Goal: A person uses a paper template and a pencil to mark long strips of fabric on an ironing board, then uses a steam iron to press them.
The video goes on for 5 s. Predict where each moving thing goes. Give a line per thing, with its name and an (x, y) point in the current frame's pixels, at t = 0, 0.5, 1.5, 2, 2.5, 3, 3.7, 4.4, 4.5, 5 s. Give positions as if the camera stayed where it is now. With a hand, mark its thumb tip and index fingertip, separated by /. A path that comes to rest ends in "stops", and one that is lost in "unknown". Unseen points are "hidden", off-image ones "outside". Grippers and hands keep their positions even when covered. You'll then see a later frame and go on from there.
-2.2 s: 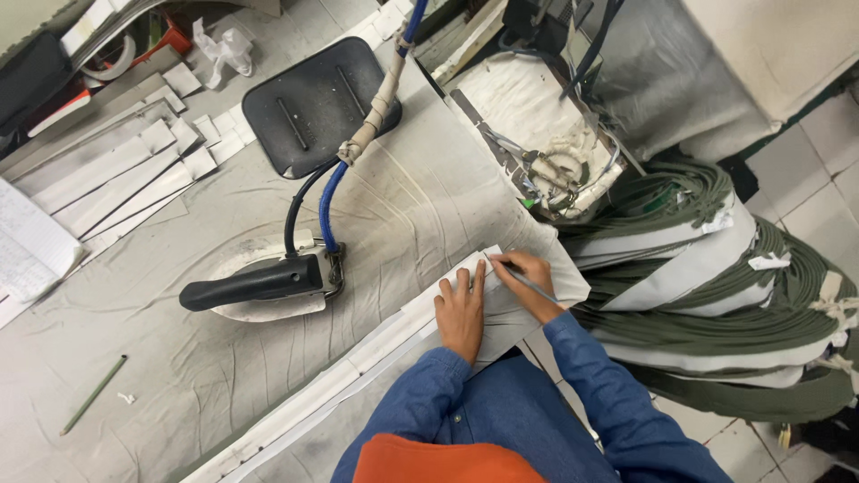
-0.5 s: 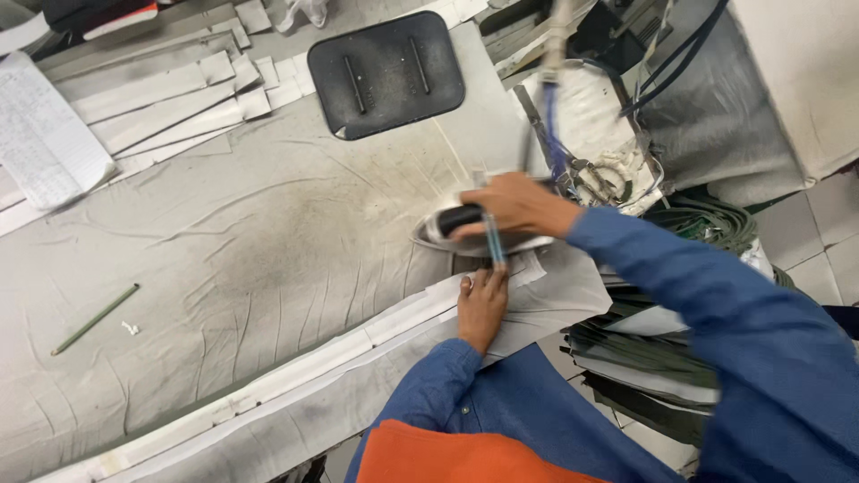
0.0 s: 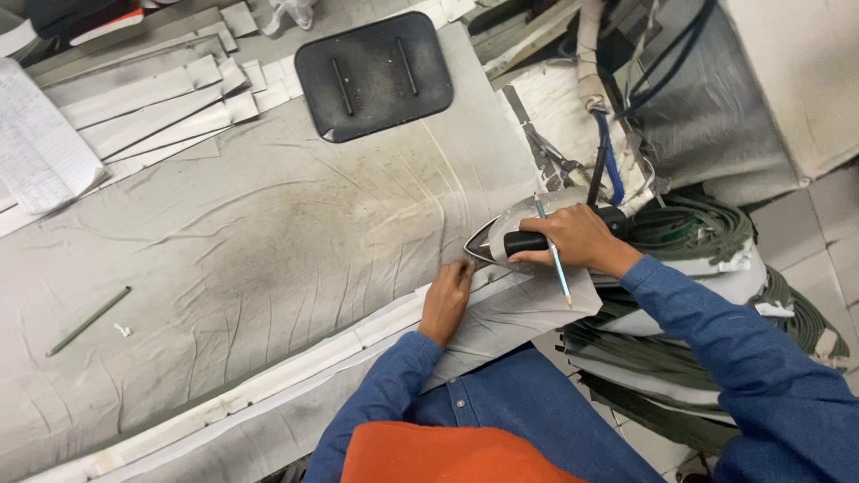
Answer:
steam iron with black handle: (544, 235) (505, 249) (380, 312) (310, 345) (172, 411) outside outside outside outside (180, 384)
light blue pencil: (553, 251) (515, 268) (382, 334) (305, 377) (157, 452) outside outside outside outside (158, 417)
left hand: (468, 284)/(474, 271) (432, 305)/(440, 294) (325, 383)/(326, 359) (255, 399)/(265, 386) (137, 458)/(146, 446) outside outside outside outside outside
right hand: (518, 266)/(529, 240) (484, 294)/(489, 261) (353, 359)/(364, 327) (279, 405)/(290, 369) (129, 482)/(149, 441) outside outside outside outside (126, 424)/(152, 403)

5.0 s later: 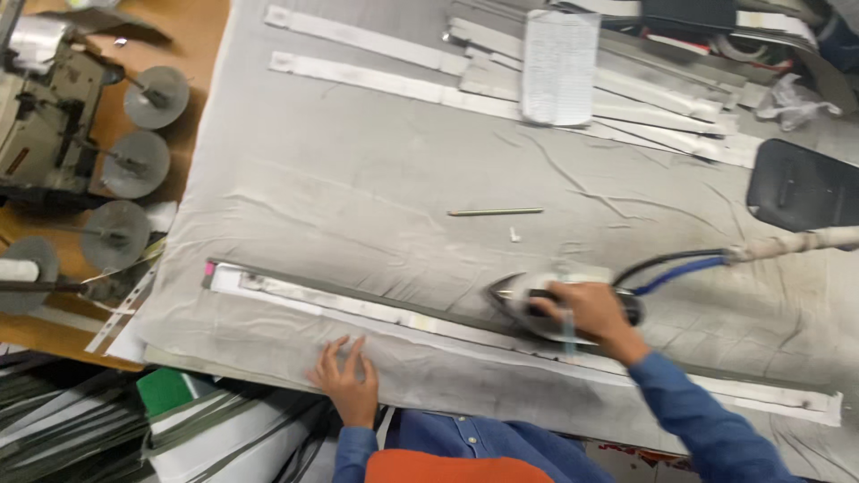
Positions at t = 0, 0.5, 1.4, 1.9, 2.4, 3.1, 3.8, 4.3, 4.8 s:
steam iron with black handle: (564, 306) (678, 278) stops
light blue pencil: (568, 322) (625, 301) (280, 315) (426, 350) (580, 386) (746, 428) outside (590, 371) (635, 417)
long white paper template: (517, 342) (517, 342) (517, 342) (517, 342) (517, 342) (517, 342) (517, 342) (479, 389) (435, 407)
olive and white fabric strip: (514, 356) (514, 356) (514, 356) (514, 356) (514, 356) (514, 356) (514, 356) (538, 357) (531, 373)
left hand: (361, 366)/(366, 347) (327, 305)/(339, 304) (258, 283)/(262, 284) (370, 328)/(379, 320) (513, 360)/(525, 353) (657, 393)/(677, 386) (730, 403)/(728, 400) (458, 392)/(414, 382) (471, 339)/(462, 328)
right hand: (537, 308)/(553, 306) (608, 256)/(619, 246) (271, 319)/(270, 313) (416, 352)/(415, 347) (572, 389)/(564, 378) (736, 430)/(723, 416) outside (581, 360)/(587, 355) (606, 418)/(614, 407)

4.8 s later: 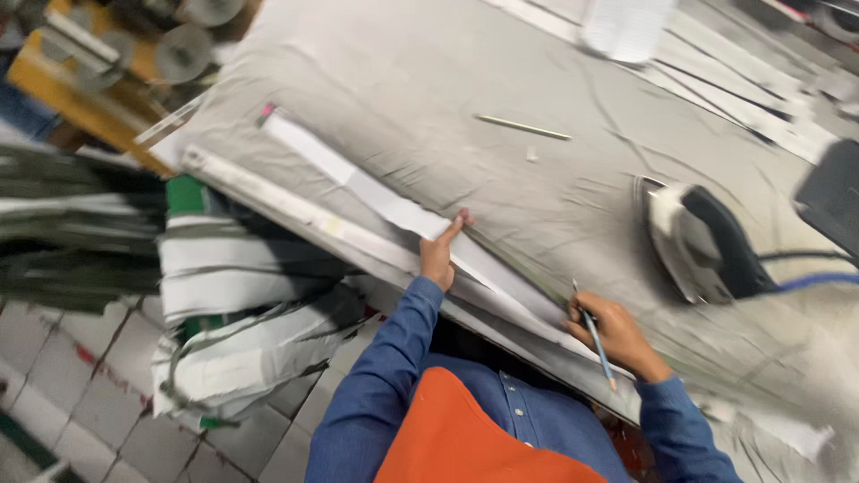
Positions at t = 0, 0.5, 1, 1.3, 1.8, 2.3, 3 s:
light blue pencil: (595, 337) (387, 275) (551, 351) (464, 261) (475, 315) (434, 312) (751, 480)
long white paper template: (409, 263) (409, 263) (520, 277) (479, 197) (470, 185) stops
olive and white fabric strip: (510, 279) (269, 257) (1, 192) (1, 192) (1, 192) (1, 192) hidden
olive and white fabric strip: hidden hidden (229, 294) (234, 297) (233, 289) (153, 296) (470, 286)
left hand: (464, 226)/(460, 217) (163, 258)/(115, 284) (265, 288)/(265, 309) (255, 311)/(267, 317) (236, 302)/(249, 321) (17, 337)/(25, 303) (310, 181)/(293, 159)
right hand: (566, 331)/(577, 322) (361, 284)/(371, 281) (535, 331)/(536, 304) (462, 240)/(459, 217) (461, 290)/(455, 283) (408, 278)/(399, 267) (674, 470)/(683, 452)

